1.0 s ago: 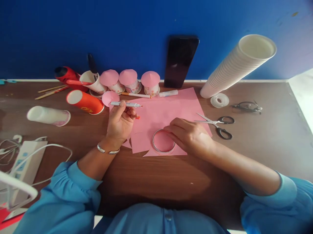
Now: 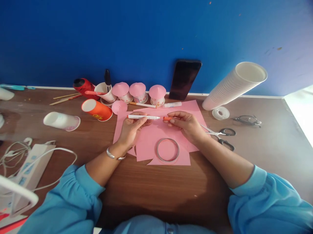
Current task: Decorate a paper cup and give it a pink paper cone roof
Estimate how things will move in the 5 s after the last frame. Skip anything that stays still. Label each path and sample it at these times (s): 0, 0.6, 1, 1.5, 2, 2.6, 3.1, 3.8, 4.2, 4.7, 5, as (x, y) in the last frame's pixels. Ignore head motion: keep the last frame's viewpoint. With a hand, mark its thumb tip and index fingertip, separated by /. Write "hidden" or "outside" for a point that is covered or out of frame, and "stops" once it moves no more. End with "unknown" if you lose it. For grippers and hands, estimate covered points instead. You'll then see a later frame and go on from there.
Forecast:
white marker pen: (144, 117) (148, 120) (149, 122) (162, 106) (166, 107) stops
orange-red marker cap: (167, 118) (165, 122) (165, 122) (176, 108) (178, 109) stops
metal bangle ring: (168, 150) (168, 150) (168, 150) (168, 150) (168, 150) (168, 150) (168, 150) (121, 152) (122, 151) (115, 121) (118, 121)
black-handled scissors: (217, 134) (217, 134) (217, 134) (217, 134) (217, 134) (217, 134) (217, 134) (222, 135) (223, 143) (205, 146) (190, 146)
left hand: (148, 117)/(145, 115) (153, 121)/(150, 118) (153, 123)/(151, 121) (153, 121)/(146, 109) (150, 125)/(153, 120) (146, 129)/(145, 117) (162, 159)/(164, 141) (119, 160)/(118, 143) (121, 163)/(122, 139) (120, 127)/(116, 111) (123, 126)/(122, 114)
right hand: (168, 120)/(168, 117) (166, 123)/(166, 118) (166, 124)/(165, 122) (179, 111)/(174, 110) (181, 112)/(176, 112) (215, 136)/(212, 133) (228, 140)/(218, 132) (234, 143)/(226, 131) (230, 146)/(224, 137) (214, 146)/(205, 140) (201, 146)/(190, 140)

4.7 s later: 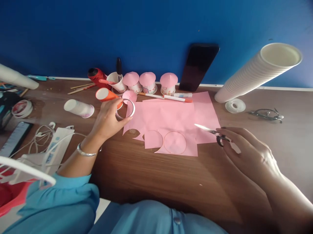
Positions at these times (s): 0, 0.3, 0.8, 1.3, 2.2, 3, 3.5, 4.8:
metal bangle ring: (125, 109) (128, 110) (121, 118) stops
black-handled scissors: (217, 133) (201, 133) (197, 134) (196, 133) (194, 134) (195, 135) (195, 134) hidden
pink paper sheet with cutouts and a traced circle: (161, 127) (161, 127) (161, 127) (161, 127) (161, 127) (161, 127) (161, 126) (175, 122)
left hand: (130, 115)/(126, 100) (132, 115)/(132, 103) (126, 117)/(127, 110) (123, 96)/(121, 97) (118, 98)/(117, 97) (142, 110)/(143, 101) (140, 105)/(140, 107) (110, 129)/(114, 128)
right hand: (225, 138)/(216, 130) (211, 137)/(200, 130) (207, 138)/(197, 132) (206, 138)/(197, 132) stops

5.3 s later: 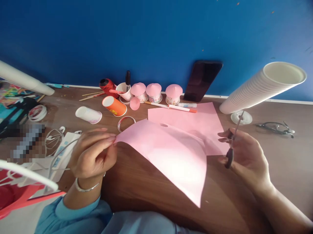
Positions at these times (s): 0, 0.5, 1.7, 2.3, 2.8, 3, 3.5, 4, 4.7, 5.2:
black-handled scissors: (232, 140) (220, 161) (213, 136) (218, 137) (223, 137) (235, 138) (203, 155) (194, 152) (193, 148) (194, 147)
pink paper sheet with cutouts and a traced circle: hidden hidden (174, 133) (171, 135) (160, 128) (141, 122) (146, 127) (135, 124) (129, 131) (130, 127)
right hand: (219, 154)/(232, 130) (202, 168)/(220, 143) (208, 143)/(210, 135) (213, 147)/(215, 137) (217, 147)/(217, 138) (230, 149)/(222, 137) (202, 170)/(196, 161) (185, 161)/(186, 156) (187, 161)/(186, 154) (188, 160)/(187, 156)

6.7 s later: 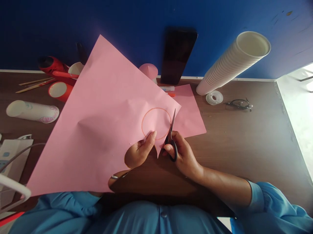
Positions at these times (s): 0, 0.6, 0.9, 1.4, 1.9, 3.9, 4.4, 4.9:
pink paper sheet with cutouts and a traced circle: (103, 122) (104, 123) (105, 121) (105, 125) (105, 118) (91, 121) (90, 124) (86, 124)
left hand: (155, 132)/(157, 135) (154, 129)/(157, 138) (154, 127)/(157, 138) (154, 128)/(156, 138) (152, 127)/(147, 145) (144, 124)/(133, 141) (144, 122)/(132, 139) (142, 120)/(140, 127)

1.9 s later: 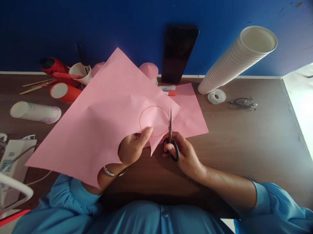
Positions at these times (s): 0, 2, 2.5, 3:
pink paper sheet with cutouts and a traced circle: (105, 119) (91, 121) (91, 125) (87, 125)
left hand: (152, 128)/(148, 146) (144, 124)/(133, 142) (145, 122)/(133, 139) (143, 120)/(141, 127)

